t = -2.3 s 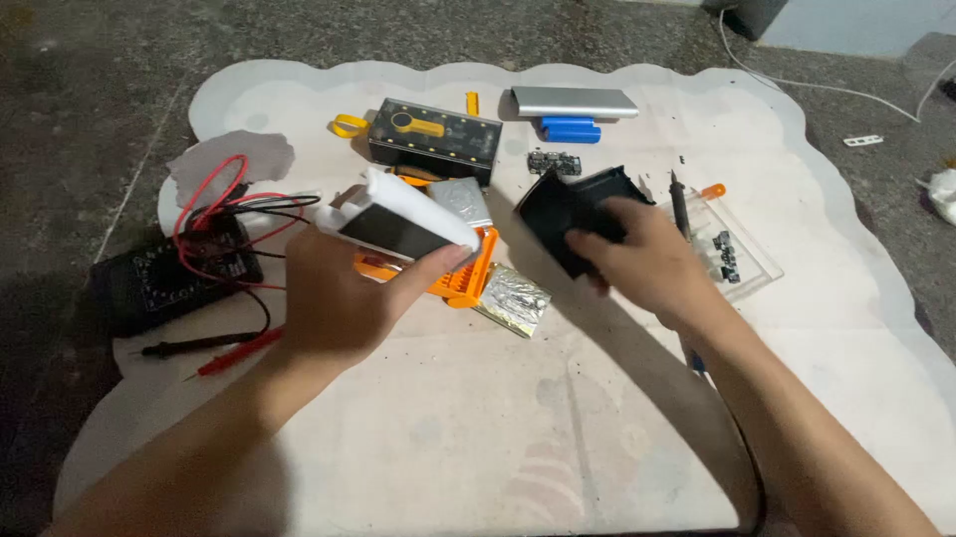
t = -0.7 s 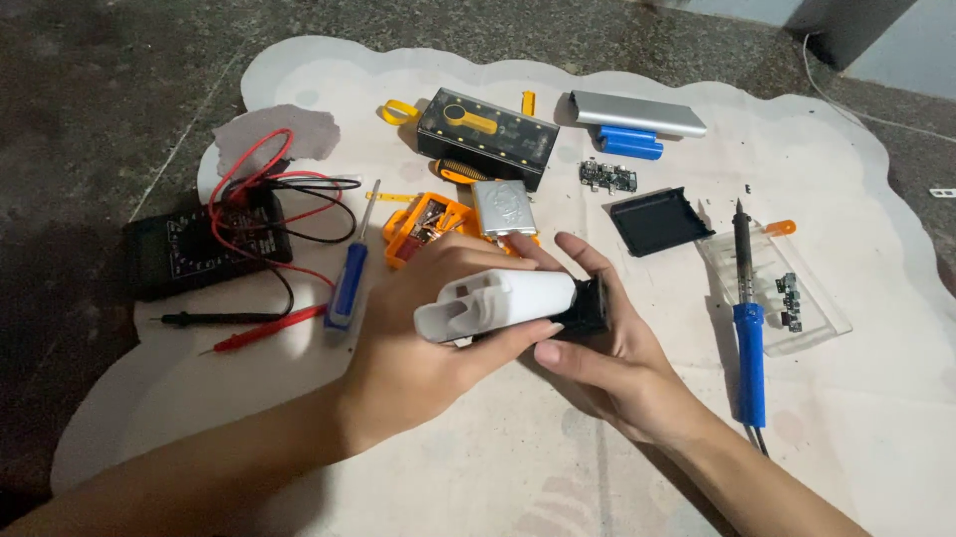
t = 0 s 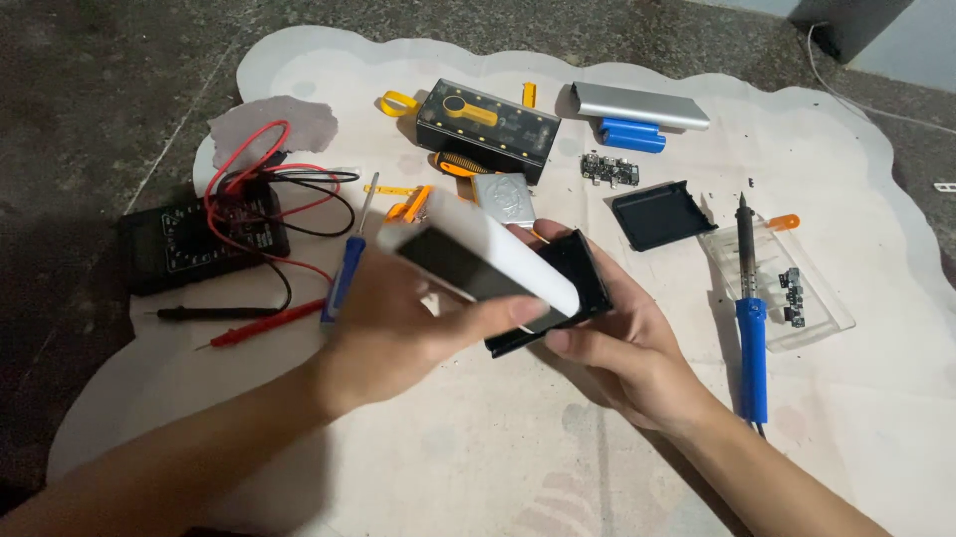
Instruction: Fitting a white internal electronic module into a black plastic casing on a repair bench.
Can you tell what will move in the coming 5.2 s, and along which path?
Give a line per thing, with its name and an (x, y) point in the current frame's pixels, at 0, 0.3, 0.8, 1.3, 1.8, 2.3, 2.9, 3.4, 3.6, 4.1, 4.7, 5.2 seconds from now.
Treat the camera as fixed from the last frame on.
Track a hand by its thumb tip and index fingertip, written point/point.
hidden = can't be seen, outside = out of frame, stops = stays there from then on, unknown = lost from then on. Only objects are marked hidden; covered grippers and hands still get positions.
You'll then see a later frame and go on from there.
white and black cleaning brush: (482, 265) (482, 265) (461, 241) (477, 260) (400, 179) (416, 200) (434, 215) (436, 233) (443, 238) (457, 245) (442, 217) (467, 273)
black plastic casing shell: (559, 295) (558, 296) (550, 293) (554, 284) (550, 278) (559, 280) (555, 285) (540, 300) (539, 300) (538, 296) (536, 296) (546, 282)
left hand: (532, 310)/(517, 243) (532, 314)/(515, 277) (511, 289)/(492, 244) (525, 301)/(511, 247) (459, 207)/(439, 169) (476, 240)/(441, 192) (487, 249)/(474, 223) (493, 259)/(449, 217) (502, 276)/(467, 242) (507, 290)/(486, 267) (497, 254)/(467, 253) (519, 274)/(495, 224)
right hand: (549, 339)/(540, 228) (552, 342)/(537, 231) (551, 342)/(546, 233) (561, 334)/(550, 231) (575, 321)/(562, 224) (569, 284)/(555, 229) (587, 333)/(569, 237) (552, 374)/(535, 220) (551, 369)/(536, 224) (547, 356)/(536, 224) (544, 365)/(540, 222) (548, 352)/(556, 213)

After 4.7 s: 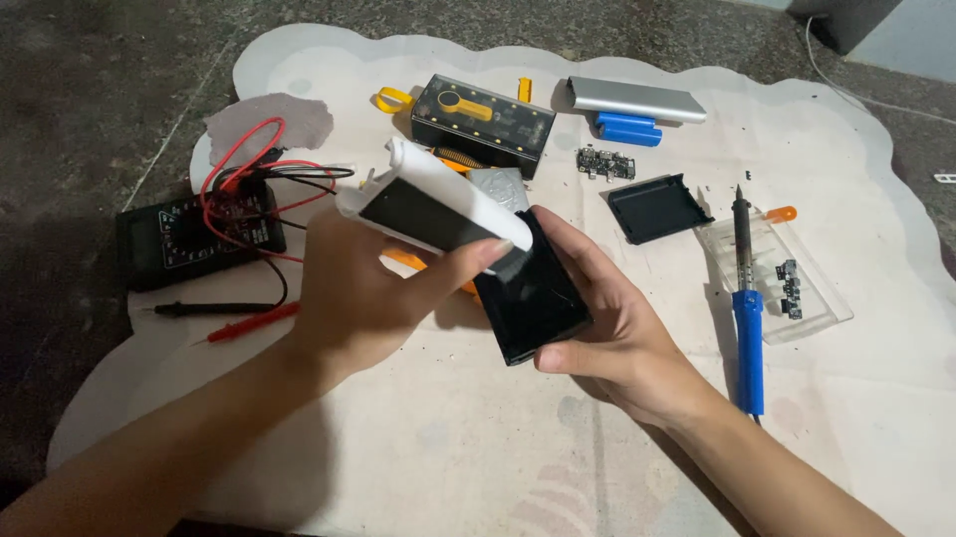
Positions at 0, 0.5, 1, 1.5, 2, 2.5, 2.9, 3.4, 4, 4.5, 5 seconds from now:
white and black cleaning brush: (438, 212) (462, 267) (459, 230) (455, 219) (461, 234) (452, 216) (449, 220) (436, 252) (430, 232) (440, 256) (453, 265)
black plastic casing shell: (532, 291) (542, 277) (541, 275) (540, 275) (541, 268) (547, 270) (552, 274) (564, 284) (553, 291) (554, 294) (545, 291)
left hand: (492, 248)/(463, 248) (514, 268)/(489, 218) (503, 277)/(481, 256) (500, 261)/(461, 247) (505, 266)/(478, 230) (494, 254)/(473, 260) (496, 255)/(465, 232) (492, 281)/(479, 215) (488, 277)/(481, 230) (493, 292)/(478, 226) (506, 299)/(492, 237)
right hand: (539, 358)/(536, 217) (544, 346)/(552, 208) (536, 341)/(554, 209) (537, 332)/(549, 210) (533, 329)/(560, 203) (547, 320)/(550, 207) (579, 301)/(536, 221) (610, 297)/(529, 225) (574, 324)/(534, 223) (598, 308)/(525, 233) (615, 284)/(514, 253)

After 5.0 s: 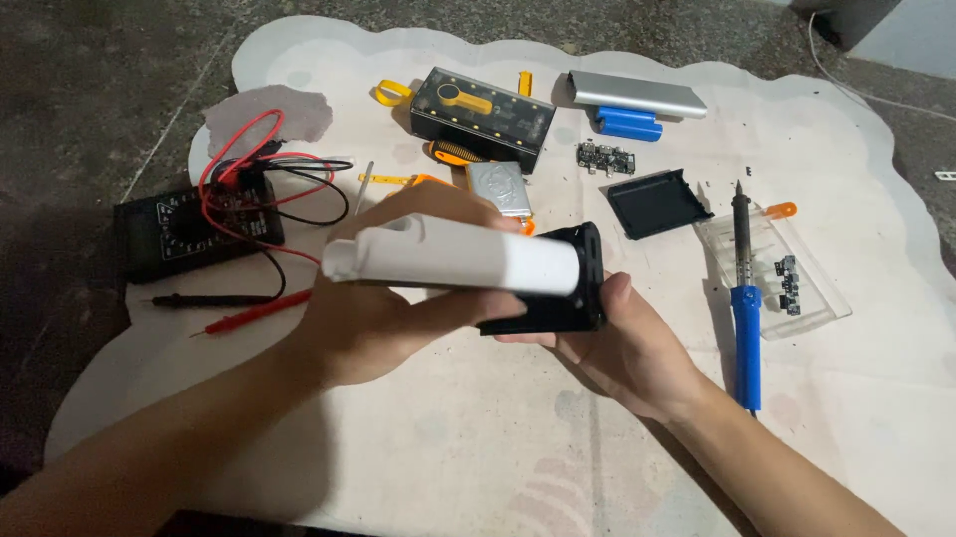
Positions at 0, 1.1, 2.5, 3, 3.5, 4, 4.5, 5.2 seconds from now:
white and black cleaning brush: (456, 260) (457, 251) (472, 252) (460, 214) (464, 227) (474, 224) (462, 212) (472, 231)
left hand: (508, 294)/(495, 232) (509, 288)/(501, 221) (512, 303)/(498, 236) (505, 274)/(496, 228) (510, 270)/(500, 216) (506, 280)/(495, 239) (502, 264)/(486, 214) (508, 281)/(518, 222)
right hand: (618, 279)/(516, 249) (602, 271)/(511, 240) (599, 251)/(511, 248) stops

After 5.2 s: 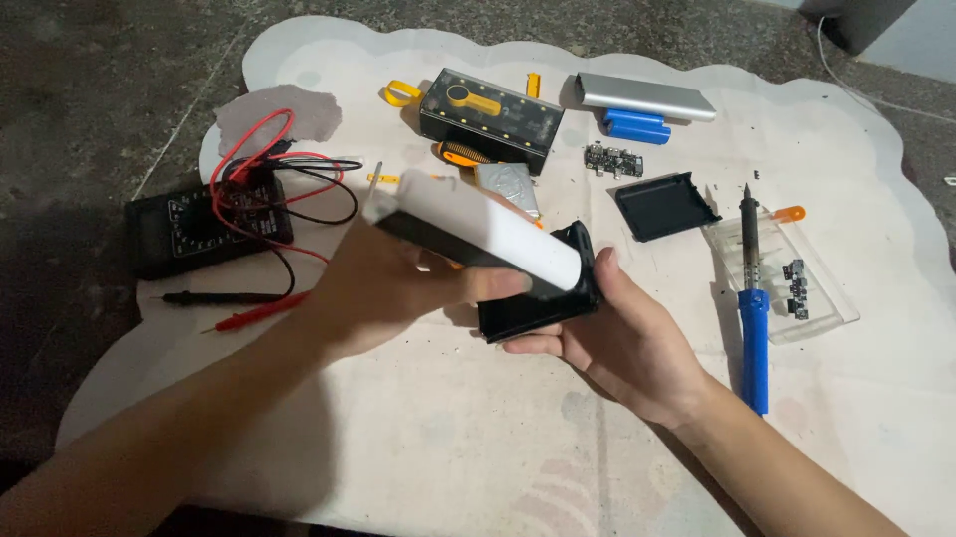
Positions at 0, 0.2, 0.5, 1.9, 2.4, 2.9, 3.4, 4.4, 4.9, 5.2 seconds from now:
white and black cleaning brush: (476, 234) (478, 238) (471, 216) (476, 235) (448, 203) (461, 216) (476, 226) (470, 250) (433, 193) (388, 160)
black plastic casing shell: (539, 286) (544, 285) (540, 287) (557, 286) (569, 262) (572, 248) (550, 263) (560, 252) (551, 263) (558, 253)
left hand: (511, 285)/(522, 226) (515, 286)/(508, 226) (511, 268)/(501, 236) (518, 287)/(482, 285) (503, 248)/(477, 237) (511, 257)/(494, 252) (501, 248)/(497, 265) (515, 305)/(516, 239) (489, 230)/(475, 174) (445, 198)/(431, 146)
right hand: (604, 252)/(511, 249) (607, 250)/(517, 247) (601, 256)/(510, 248) (572, 319)/(541, 223) (642, 233)/(545, 226) (569, 292)/(546, 256) (566, 296)/(526, 254) (598, 274)/(534, 262) (581, 271)/(517, 237) (555, 311)/(550, 219)

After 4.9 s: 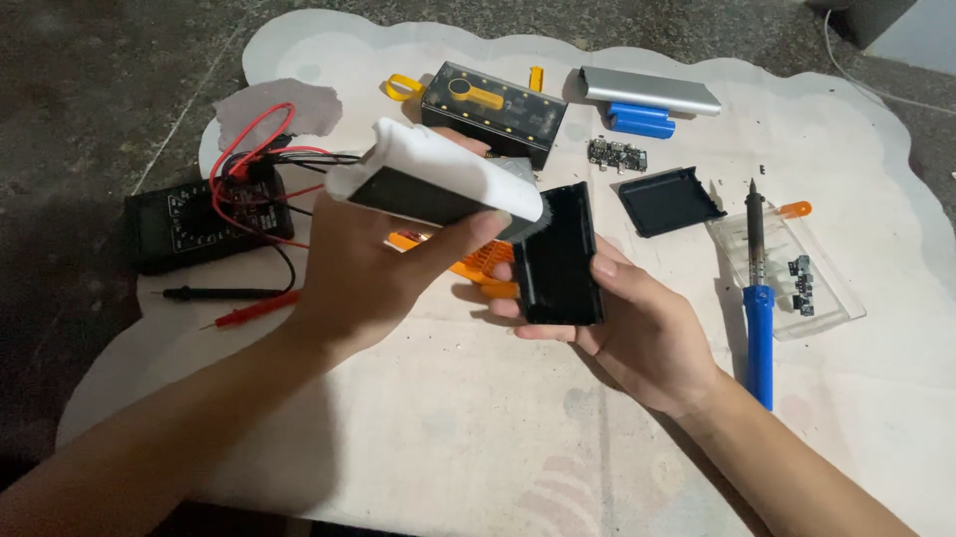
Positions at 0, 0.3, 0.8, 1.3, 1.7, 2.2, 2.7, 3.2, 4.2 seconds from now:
white and black cleaning brush: (439, 183) (394, 149) (414, 193) (420, 161) (423, 162) (415, 156) (445, 173) (433, 154) (471, 207)
black plastic casing shell: (557, 255) (564, 245) (551, 256) (559, 251) (563, 247) (546, 256) (565, 250) (597, 250) (542, 283)
left hand: (495, 221)/(481, 164) (451, 189)/(437, 136) (472, 248)/(471, 174) (479, 212)/(471, 151) (478, 208)/(473, 151) (475, 200)/(465, 144) (483, 223)/(493, 171) (479, 180)/(476, 152) (530, 243)/(503, 265)
right hand: (588, 263)/(523, 229) (560, 304)/(555, 211) (554, 320)/(553, 218) (559, 313)/(549, 218) (565, 303)/(548, 217) (551, 319)/(539, 225) (570, 310)/(548, 215) (644, 251)/(553, 239) (549, 311)/(549, 232)

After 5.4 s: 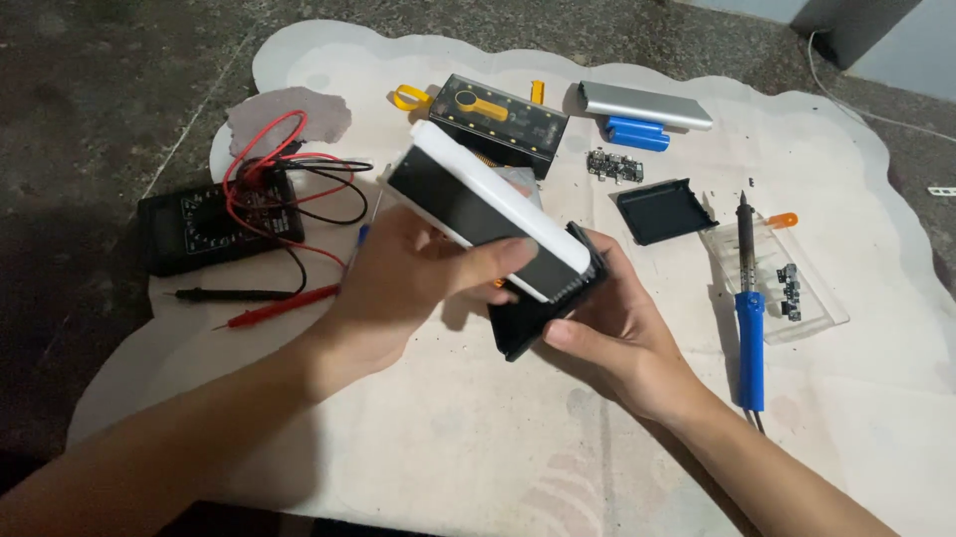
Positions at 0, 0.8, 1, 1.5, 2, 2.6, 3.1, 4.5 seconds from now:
white and black cleaning brush: (487, 213) (483, 204) (485, 202) (481, 205) (489, 208) (486, 198) (479, 195) (486, 209)
left hand: (525, 249)/(524, 207) (523, 241)/(518, 219) (523, 244)/(515, 238) (527, 241)/(519, 212) (521, 241)/(531, 228) (517, 234)/(520, 240) (520, 232)/(519, 225) (515, 235)/(514, 247)

